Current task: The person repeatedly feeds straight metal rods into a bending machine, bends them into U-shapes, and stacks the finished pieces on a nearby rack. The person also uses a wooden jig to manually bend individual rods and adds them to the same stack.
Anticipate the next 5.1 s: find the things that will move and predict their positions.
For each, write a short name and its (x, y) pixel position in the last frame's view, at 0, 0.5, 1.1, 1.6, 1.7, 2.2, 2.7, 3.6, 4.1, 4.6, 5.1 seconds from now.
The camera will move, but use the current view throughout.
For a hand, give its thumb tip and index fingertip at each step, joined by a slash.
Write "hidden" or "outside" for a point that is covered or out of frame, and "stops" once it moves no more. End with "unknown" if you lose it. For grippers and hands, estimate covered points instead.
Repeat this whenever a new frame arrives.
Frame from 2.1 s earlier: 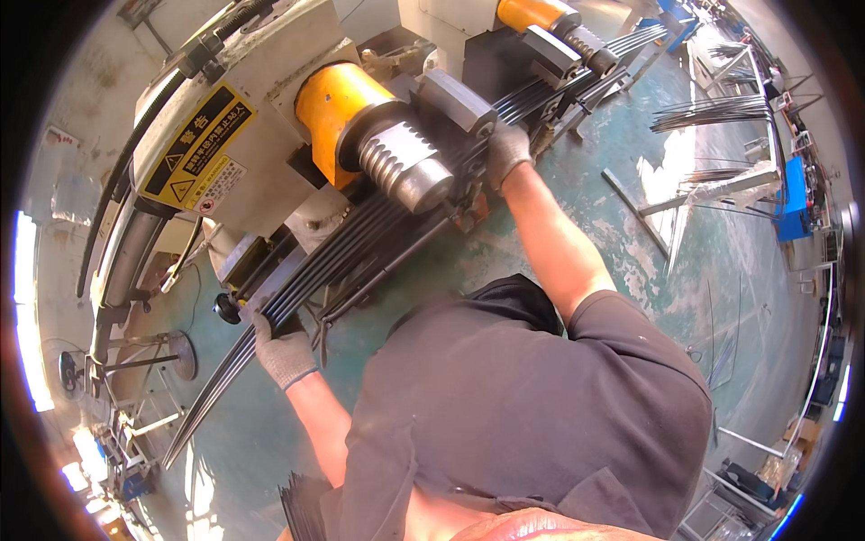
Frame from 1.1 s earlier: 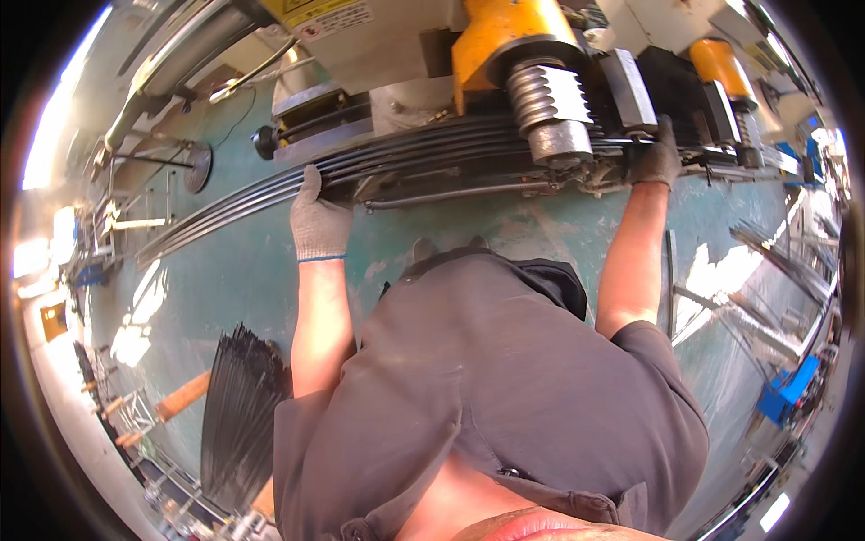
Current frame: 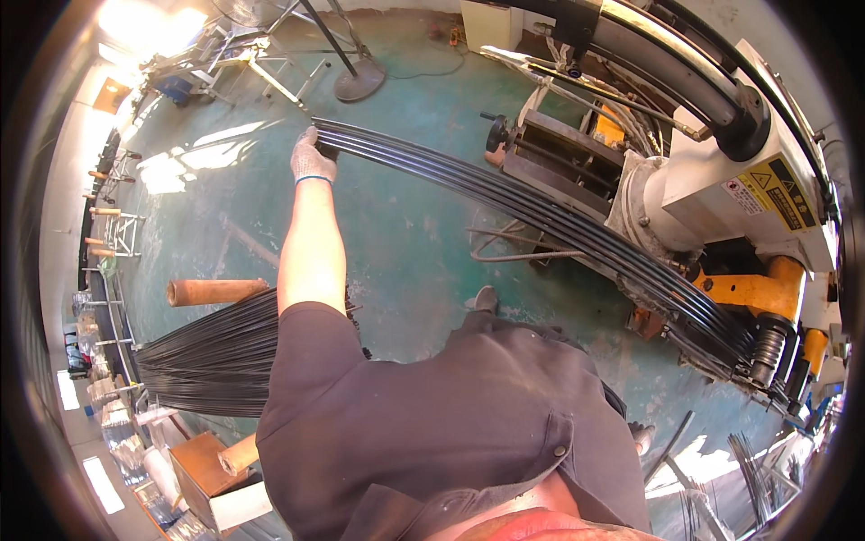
bundle of dark metal rods: (716, 329) (715, 330) (775, 370) (775, 370) (775, 370) (775, 370) (779, 375) (783, 379) (785, 392) (783, 387) (782, 384)
left hand: (313, 126)/(319, 122) (294, 123)/(313, 119) (522, 241)/(515, 229) (604, 267)/(607, 263) (610, 282)/(607, 279) (606, 300)/(611, 299) (646, 272)/(646, 258) (669, 89)/(668, 50) unknown
right hand: (625, 438)/(630, 434) (630, 419)/(633, 418) (685, 378)/(678, 383) (683, 396)/(673, 400) (668, 420)/(657, 424) (698, 410)/(691, 411) (788, 360)/(784, 351) (790, 356)/(788, 352) stops

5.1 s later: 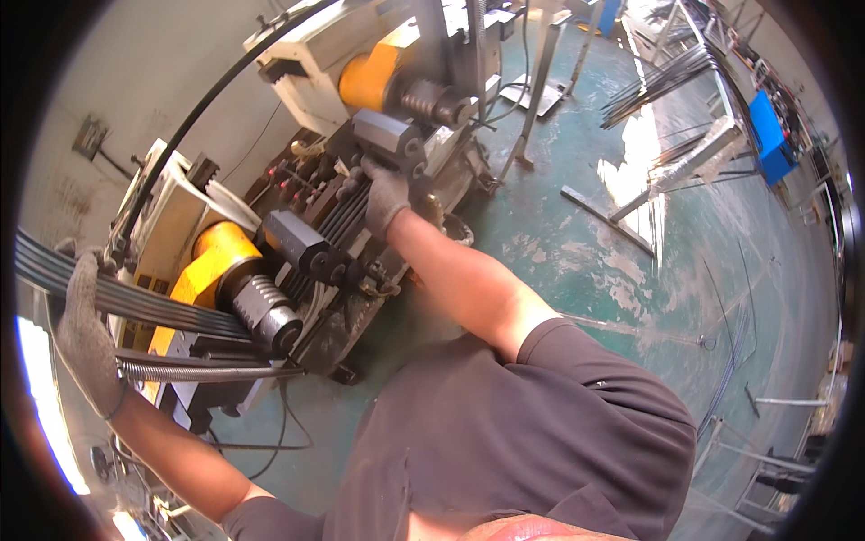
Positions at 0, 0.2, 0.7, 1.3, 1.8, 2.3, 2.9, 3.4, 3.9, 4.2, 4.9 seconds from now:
bundle of dark metal rods: (347, 216) (345, 218) (342, 221) (356, 219) (360, 208) (370, 195) (569, 192) (732, 190) (721, 152) (725, 132) hidden
left hand: (83, 261)/(88, 246) (84, 257)/(86, 247) (57, 254)/(59, 234) (89, 290)/(79, 269) (84, 306)/(84, 292) (81, 317)/(81, 305) (203, 447)/(192, 423) (521, 333)/(523, 325) (633, 264)/(625, 257) (631, 242)/(618, 238) (641, 287)/(631, 285)
right hand: (365, 154)/(360, 160) (367, 152)/(362, 157) (365, 152)/(362, 155) (367, 178)/(361, 183) (366, 182)/(360, 185) (364, 182)/(354, 192) (514, 185)/(510, 196) (722, 172)/(719, 177) (725, 135)/(726, 138) (726, 122)/(729, 122) (671, 202)/(675, 199)

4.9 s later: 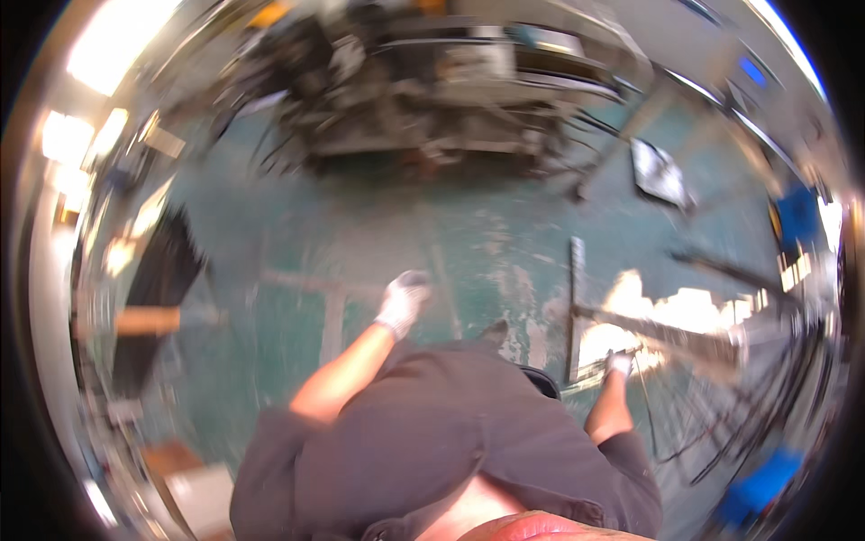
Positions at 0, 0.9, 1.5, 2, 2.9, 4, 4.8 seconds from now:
bundle of dark metal rods: hidden hidden hidden hidden (150, 302) (146, 295) (150, 284)
left hand: (427, 287)/(427, 278) (254, 319)/(255, 316) (204, 310)/(206, 310) (162, 317)/(164, 317) (168, 310)/(172, 311) (166, 293)/(169, 293) (144, 275)/(145, 275)
right hand: (610, 346)/(619, 352) (385, 239)/(393, 242) (196, 243)/(197, 234) (177, 274)/(168, 260) (179, 272)/(177, 265) (161, 260)/(171, 252) (211, 212)/(207, 207)

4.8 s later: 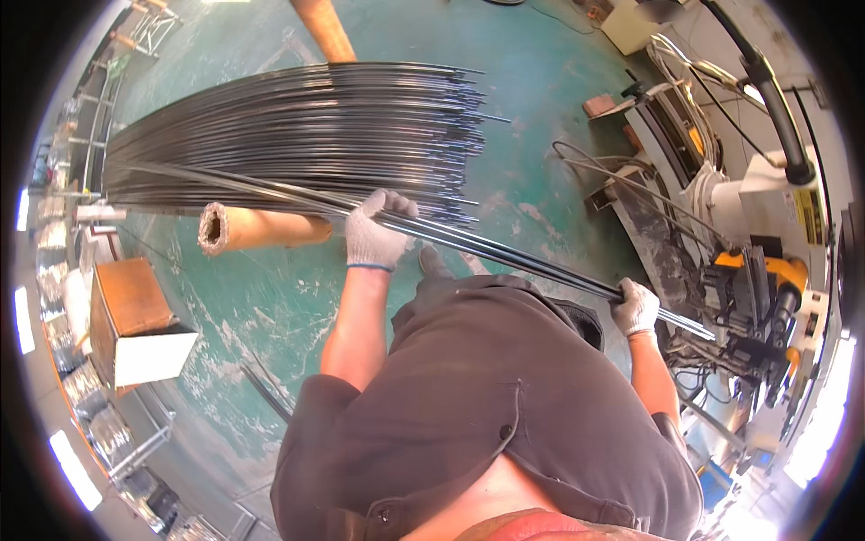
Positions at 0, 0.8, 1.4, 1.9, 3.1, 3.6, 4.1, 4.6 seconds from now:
bundle of dark metal rods: (372, 214) (704, 321) (750, 322) (761, 338) (762, 343) (758, 337) (753, 297) (752, 283)
left hand: (379, 191)/(382, 196) (685, 204)/(686, 199) (717, 157)/(720, 157) (706, 126)/(709, 132) (718, 152)/(719, 156) (734, 183)/(732, 186) (692, 108)/(695, 116) outside
right hand: (617, 297)/(623, 292) (704, 350)/(703, 343) (741, 353)/(741, 350) (758, 350)/(756, 347) (762, 351)/(759, 346) (758, 355)/(754, 348) (733, 358)/(740, 361) (648, 353)/(643, 355)

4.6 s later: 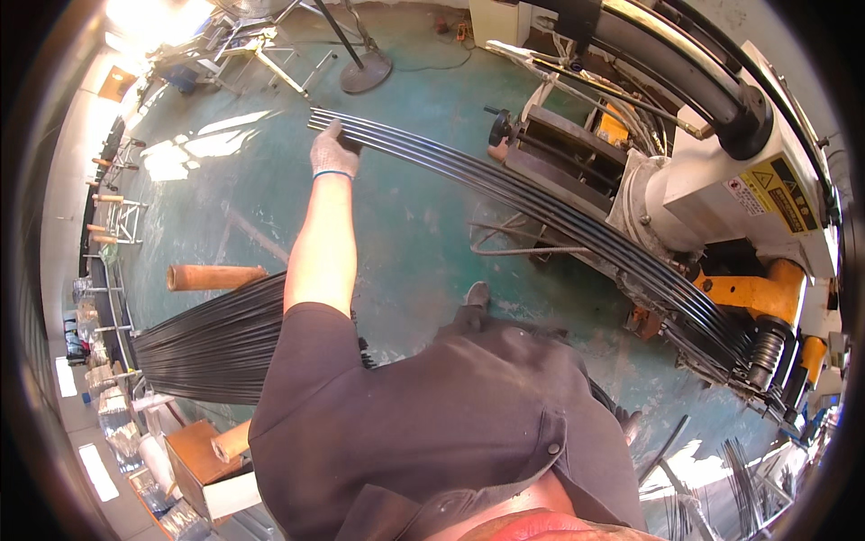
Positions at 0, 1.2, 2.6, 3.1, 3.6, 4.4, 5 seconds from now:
bundle of dark metal rods: (716, 327) (677, 303) (720, 335) (693, 320) (698, 321) (785, 467) (785, 467)
left hand: (332, 120)/(340, 116) (323, 112)/(332, 112) (316, 109)/(320, 103) (319, 110)/(329, 107) (330, 129)/(329, 115) (424, 205)/(438, 203) (598, 291)/(601, 286)
right hand: (629, 408)/(629, 407) (609, 387)/(605, 390) (604, 381)/(595, 388) (606, 381)/(598, 390) (605, 393)/(608, 396) (640, 381)/(635, 387) (652, 415)/(645, 419)

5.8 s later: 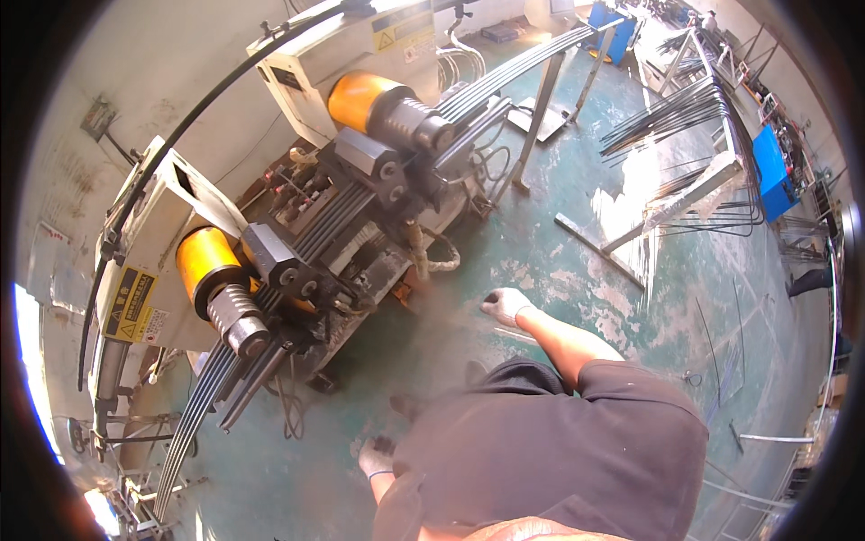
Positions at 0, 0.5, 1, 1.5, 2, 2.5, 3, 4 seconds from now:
bundle of dark metal rods: (334, 219) (334, 219) (334, 219) (334, 219) (334, 219) (334, 219) (368, 301) (350, 246)
left hand: (367, 437)/(373, 435) (349, 389)/(351, 385) (316, 406)/(321, 400) (256, 427)/(248, 421) (112, 483)/(101, 469) (78, 380)/(81, 377) unknown
right hand: (482, 306)/(487, 303) (720, 159)/(747, 132) unknown

